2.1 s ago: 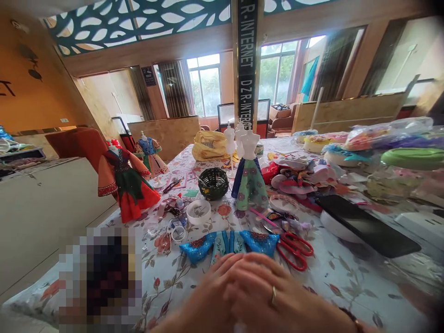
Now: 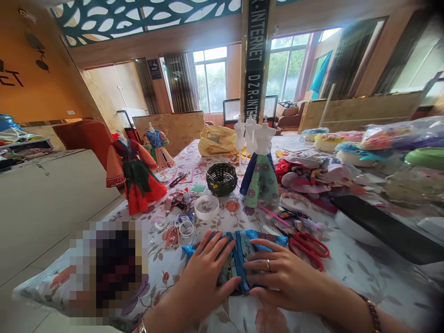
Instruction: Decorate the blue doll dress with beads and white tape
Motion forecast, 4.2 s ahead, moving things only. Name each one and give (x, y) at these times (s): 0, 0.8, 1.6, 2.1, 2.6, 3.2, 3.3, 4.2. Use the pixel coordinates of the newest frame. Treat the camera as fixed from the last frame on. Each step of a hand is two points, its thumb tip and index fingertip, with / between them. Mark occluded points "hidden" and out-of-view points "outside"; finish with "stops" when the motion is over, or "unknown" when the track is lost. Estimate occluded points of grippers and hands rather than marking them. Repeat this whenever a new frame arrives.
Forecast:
large white tape roll: (207, 207) (207, 207) (207, 207) hidden hidden hidden hidden (240, 200)
small thin tape roll: (186, 228) (187, 223) (229, 215) (234, 206) (238, 218) stops
left hand: (239, 280)/(240, 244) (190, 225)/(190, 232) (220, 208)/(230, 205) (227, 205)/(229, 208) (223, 200)/(223, 199) (226, 203)/(222, 196) (226, 204)/(223, 197) (245, 214)/(247, 194)
right hand: (251, 289)/(245, 289) (263, 251)/(262, 260) (279, 237)/(277, 240) (274, 237)/(273, 240) (275, 239)/(272, 244) (273, 241)/(270, 247) (273, 241)/(270, 247) (277, 226)/(270, 223)

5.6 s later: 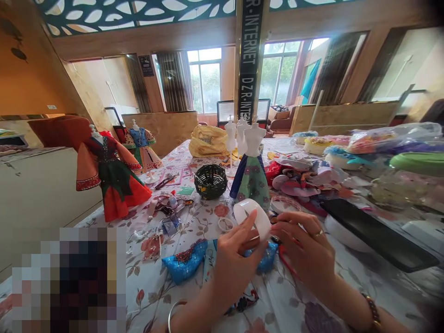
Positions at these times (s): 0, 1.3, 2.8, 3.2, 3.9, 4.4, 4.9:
large white tape roll: (252, 220) (257, 227) (249, 226) (249, 228) (244, 229) (243, 227) (241, 226)
left hand: (269, 244)/(257, 209) (270, 251)/(260, 217) (286, 268)/(257, 218) (262, 250)/(260, 219) (263, 246)/(263, 243) (261, 250)/(263, 228) (260, 244)/(264, 220)
right hand: (278, 227)/(272, 229) (286, 234)/(279, 243) (279, 232)/(275, 240) (278, 237)/(274, 243) (278, 238)/(276, 244) (270, 233)/(273, 234) (264, 236)/(275, 231)

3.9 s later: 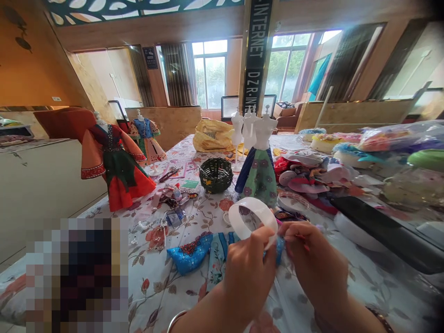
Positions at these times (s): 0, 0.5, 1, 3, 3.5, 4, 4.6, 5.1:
large white tape roll: (253, 221) (252, 220) (250, 218) (249, 224) (227, 211) (202, 202) (209, 200) (205, 202)
left hand: (273, 239)/(273, 236) (270, 244)/(273, 221) (269, 238)/(273, 213) (268, 250)/(290, 221) (240, 233)/(249, 195) (209, 217)/(218, 190) (210, 215)/(220, 197) (214, 219)/(225, 204)
right hand: (288, 233)/(285, 238) (279, 227)/(282, 228) (273, 229)/(284, 225) (273, 234)/(283, 238) (270, 230)/(281, 226) (276, 221)/(277, 219) (275, 225)/(273, 222) (274, 225)/(269, 222)

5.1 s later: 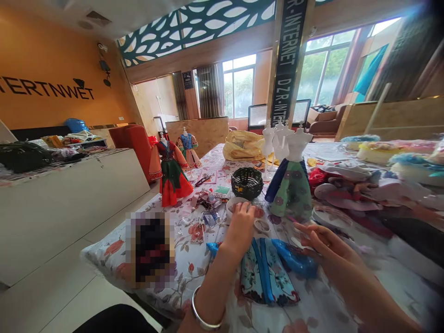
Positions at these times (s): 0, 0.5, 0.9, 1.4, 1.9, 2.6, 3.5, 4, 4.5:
left hand: (246, 221)/(256, 209) (231, 222)/(241, 222) (181, 220)/(184, 221) (195, 217)/(195, 212) (191, 215)/(193, 216) (190, 216)/(193, 212) (180, 234)/(180, 235) (181, 225)/(181, 229) (179, 245)/(178, 251)
right hand: (309, 232)/(303, 230) (306, 235)/(304, 234) (303, 237)/(304, 235) (302, 238)/(303, 239) stops

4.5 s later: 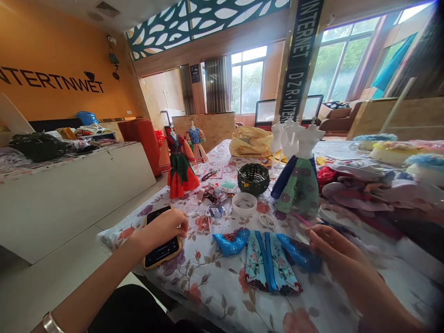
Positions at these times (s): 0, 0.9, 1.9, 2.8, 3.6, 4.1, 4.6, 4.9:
left hand: (187, 234)/(186, 239) (199, 215)/(195, 218) (205, 201)/(204, 196) (201, 182)/(201, 181) (260, 192)/(258, 190) (307, 232)/(298, 219) (302, 235)/(294, 225) (302, 235)/(300, 228)
right hand: (310, 233)/(308, 234) (311, 231)/(310, 233) (312, 228)/(310, 231) (312, 230)/(310, 233) (316, 225)/(306, 229) (309, 228)/(300, 229) (309, 234)/(303, 238) (309, 236)/(301, 237)

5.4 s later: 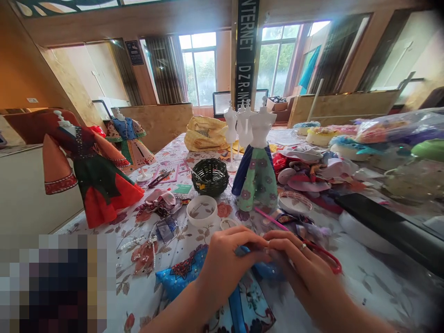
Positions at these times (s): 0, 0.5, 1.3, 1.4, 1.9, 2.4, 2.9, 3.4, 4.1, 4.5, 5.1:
small piece of white tape: (267, 248) (266, 248) (266, 254) (266, 254) (266, 255) (266, 255) (266, 254) (266, 251) (264, 243) (264, 239) (261, 245)
left hand: (272, 256)/(273, 249) (268, 251)/(270, 249) (266, 253)/(266, 258) (266, 254)/(267, 257) (265, 254)/(271, 258) (267, 255)/(273, 261) (267, 255)/(273, 261) (280, 259)/(268, 260) (261, 233)/(261, 246) (244, 216)/(246, 227) (270, 255)/(263, 245)
right hand: (275, 252)/(266, 254) (275, 250)/(269, 254) (281, 258)/(266, 256) (281, 260)/(266, 256) (278, 265)/(262, 262) (277, 263)/(259, 266) (274, 257)/(266, 267) (274, 253)/(274, 274) (275, 245)/(270, 263) (277, 243)/(274, 264) (271, 247)/(263, 259)

